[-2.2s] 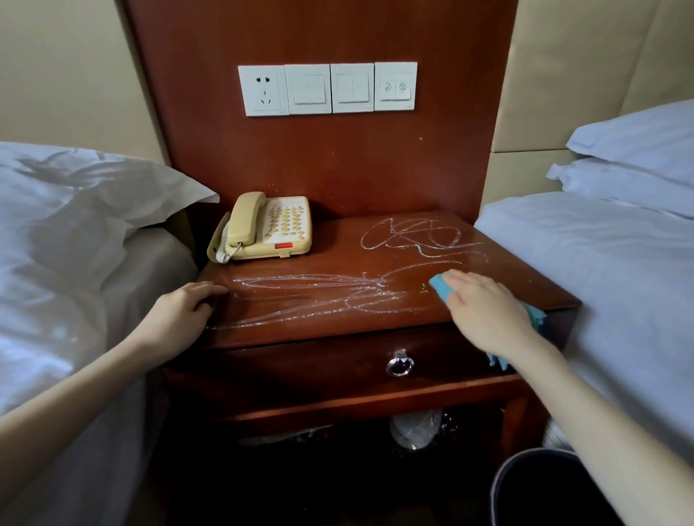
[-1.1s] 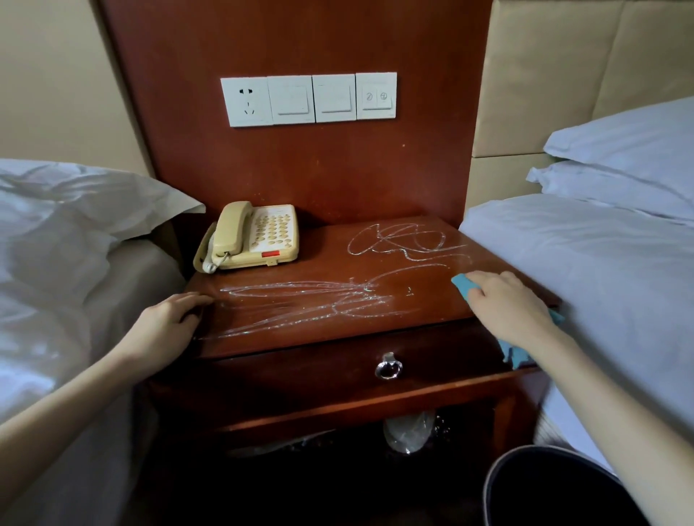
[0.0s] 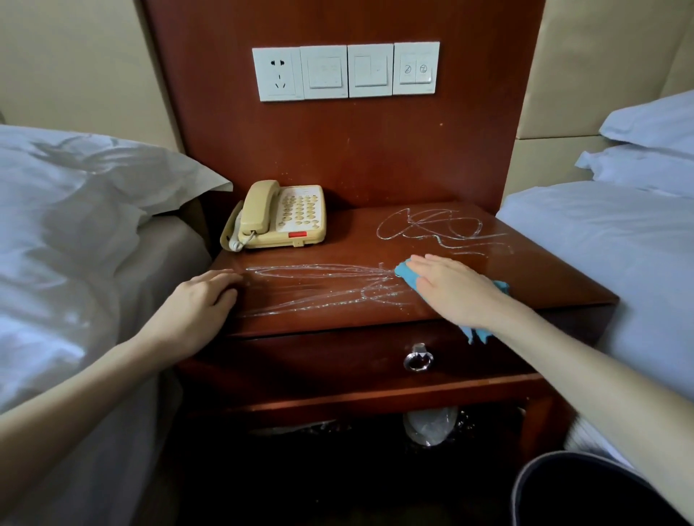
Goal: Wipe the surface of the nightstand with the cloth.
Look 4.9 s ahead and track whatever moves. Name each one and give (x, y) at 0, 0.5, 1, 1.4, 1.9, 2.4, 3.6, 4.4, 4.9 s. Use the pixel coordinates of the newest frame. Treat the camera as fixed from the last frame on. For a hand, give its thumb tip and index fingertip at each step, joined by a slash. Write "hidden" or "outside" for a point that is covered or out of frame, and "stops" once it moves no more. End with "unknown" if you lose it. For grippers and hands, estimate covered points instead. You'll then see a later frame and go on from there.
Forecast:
blue cleaning cloth: (408, 275) (371, 275) (363, 285) (343, 269) (325, 264) (310, 262) (242, 273) (257, 273) (230, 315)
left hand: (232, 290)/(242, 278) (214, 286)/(221, 278) (221, 290)/(223, 278) (218, 290)/(218, 281) (212, 287)/(216, 283) (201, 280)/(210, 267) (196, 287)/(209, 270) (176, 280)/(194, 279) (174, 280)/(195, 280)
right hand: (422, 274)/(407, 257) (384, 271)/(367, 256) (375, 280)/(353, 267) (356, 262)/(335, 251) (338, 259)/(318, 253) (322, 256)/(303, 248) (254, 267)/(232, 257) (267, 268)/(244, 263) (245, 306)/(206, 304)

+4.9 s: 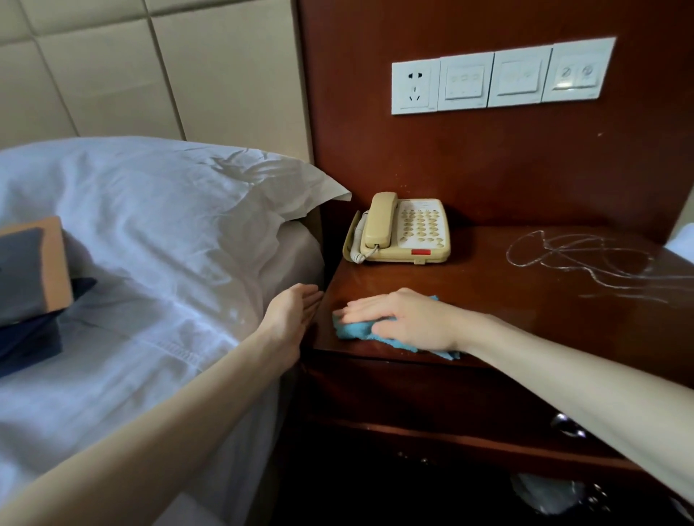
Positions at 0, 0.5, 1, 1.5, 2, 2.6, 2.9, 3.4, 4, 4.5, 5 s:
blue cleaning cloth: (360, 331) (479, 348) (338, 342) (448, 349) (433, 346) (554, 346) (527, 341) (425, 326) (607, 327) (663, 311) (660, 277)
left hand: (309, 287)/(323, 288) (309, 288)/(322, 286) (315, 289)/(330, 287) (316, 290)/(329, 286) (314, 288)/(327, 285) (328, 307)/(347, 299) (327, 309)/(345, 296) (333, 311)/(345, 296) (419, 305)/(405, 278) (533, 307)/(519, 277) (565, 311)/(570, 284)
right hand: (374, 323)/(338, 316) (497, 341)/(451, 344) (354, 331)/(316, 331) (468, 342)/(420, 332) (453, 346)/(420, 316) (587, 354)/(545, 325) (549, 355)/(523, 332) (442, 322)/(417, 300) (626, 326)/(594, 296) (682, 309)/(663, 284) (682, 282)/(671, 264)

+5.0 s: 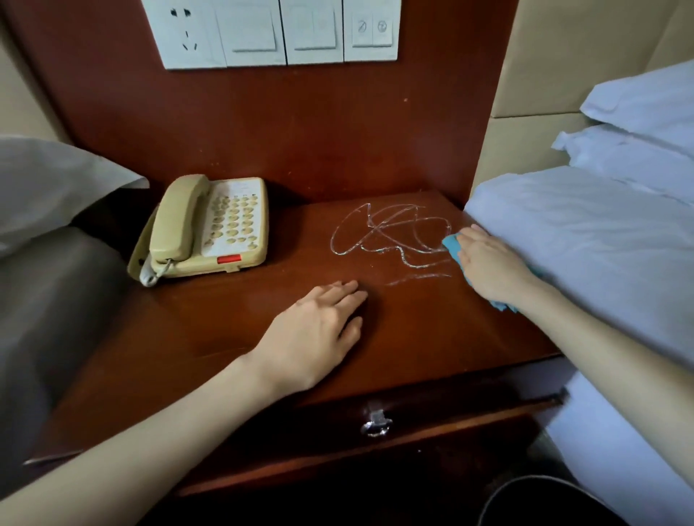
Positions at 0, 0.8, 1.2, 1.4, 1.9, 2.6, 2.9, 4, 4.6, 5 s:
blue cleaning cloth: (452, 246) (456, 243) (447, 227) (438, 221) (443, 231) (432, 218) (425, 210) (423, 200) (386, 216) (401, 225)
left hand: (365, 313)/(373, 279) (360, 313)/(370, 278) (360, 312)/(369, 278) (358, 314)/(368, 279) (359, 312)/(369, 278) (357, 312)/(368, 278) (356, 313)/(366, 278) (352, 312)/(368, 282) stops
right hand: (466, 251)/(460, 232) (466, 252)/(455, 230) (461, 233)/(453, 214) (450, 228)/(443, 209) (454, 236)/(449, 216) (440, 221)/(439, 205) (432, 210)/(429, 194) (429, 199)/(426, 186) (400, 218)/(381, 207) (418, 229)/(397, 215)

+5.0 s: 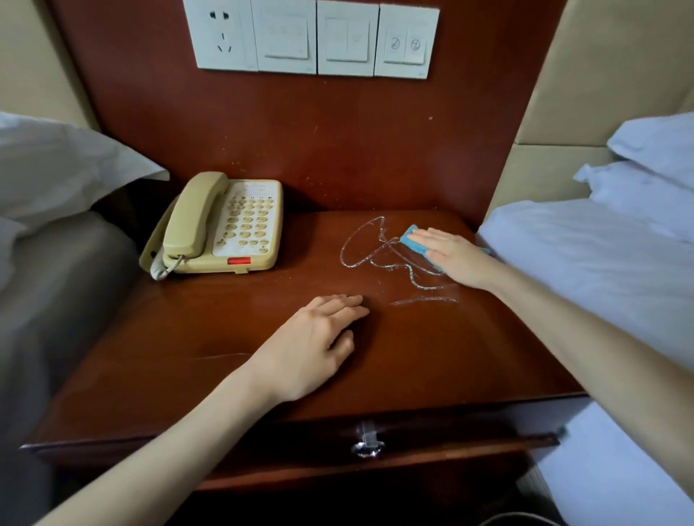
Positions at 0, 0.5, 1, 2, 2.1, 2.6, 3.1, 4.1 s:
blue cleaning cloth: (413, 243) (422, 273) (413, 259) (392, 252) (383, 255) (399, 240) (397, 236) (343, 230)
left hand: (353, 329)/(375, 300) (311, 324)/(324, 308) (286, 344)/(302, 313) stops
right hand: (429, 249)/(410, 232) (438, 284)/(421, 257) (429, 268)/(413, 244) (405, 254)/(390, 236) (396, 260)/(380, 240) (412, 244)/(401, 226) (410, 237)/(399, 220) (359, 234)/(342, 222)

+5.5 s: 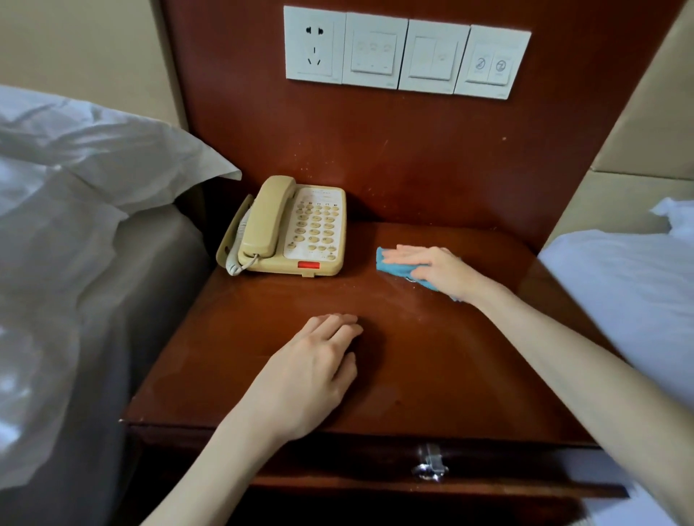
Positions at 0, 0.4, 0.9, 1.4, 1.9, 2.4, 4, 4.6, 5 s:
blue cleaning cloth: (397, 269) (421, 246) (429, 269) (412, 280) (431, 272) (422, 261) (361, 254) (351, 335) (392, 297)
left hand: (359, 347)/(371, 315) (360, 346)/(369, 317) (357, 347)/(368, 319) (356, 347)/(368, 316) (357, 348)/(368, 317) (358, 348)/(371, 316) (356, 346)/(366, 318) (307, 336)/(315, 324) (239, 319)/(252, 307)
right hand: (415, 271)/(384, 257) (439, 249)/(417, 234) (449, 272)/(415, 258) (434, 284)/(399, 268) (452, 276)/(418, 262) (445, 263)/(419, 246) (373, 250)/(351, 238) (372, 330)/(335, 313) (407, 305)/(392, 281)

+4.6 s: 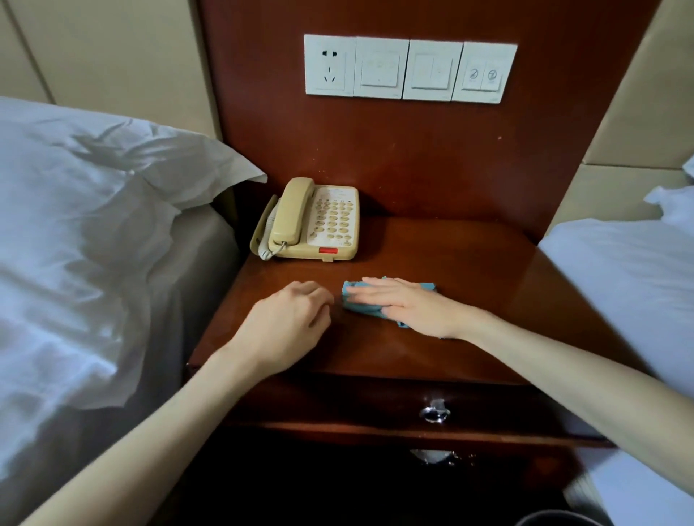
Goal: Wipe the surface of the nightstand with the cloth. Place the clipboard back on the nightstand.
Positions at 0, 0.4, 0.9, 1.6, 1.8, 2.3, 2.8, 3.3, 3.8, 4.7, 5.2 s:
blue cleaning cloth: (365, 307) (400, 280) (454, 286) (261, 352) (271, 384) (455, 384) (587, 422) (490, 515) outside outside hidden
left hand: (330, 301)/(336, 294) (273, 293)/(283, 284) (266, 301)/(279, 285) (231, 291)/(248, 273) (237, 297)/(257, 279) (342, 344)/(357, 325) (370, 349)/(378, 332) (367, 349)/(377, 333) (368, 349)/(378, 332) (362, 340)/(377, 328) (238, 237)/(266, 249)
right hand: (383, 302)/(351, 289) (414, 283)/(400, 264) (474, 288)/(451, 263) (290, 336)/(247, 323) (312, 367)/(261, 357) (490, 388)/(448, 362) (607, 461)/(584, 407) outside/(482, 496) (490, 523)/(478, 520) (479, 476)/(460, 465) (356, 291)/(332, 295)

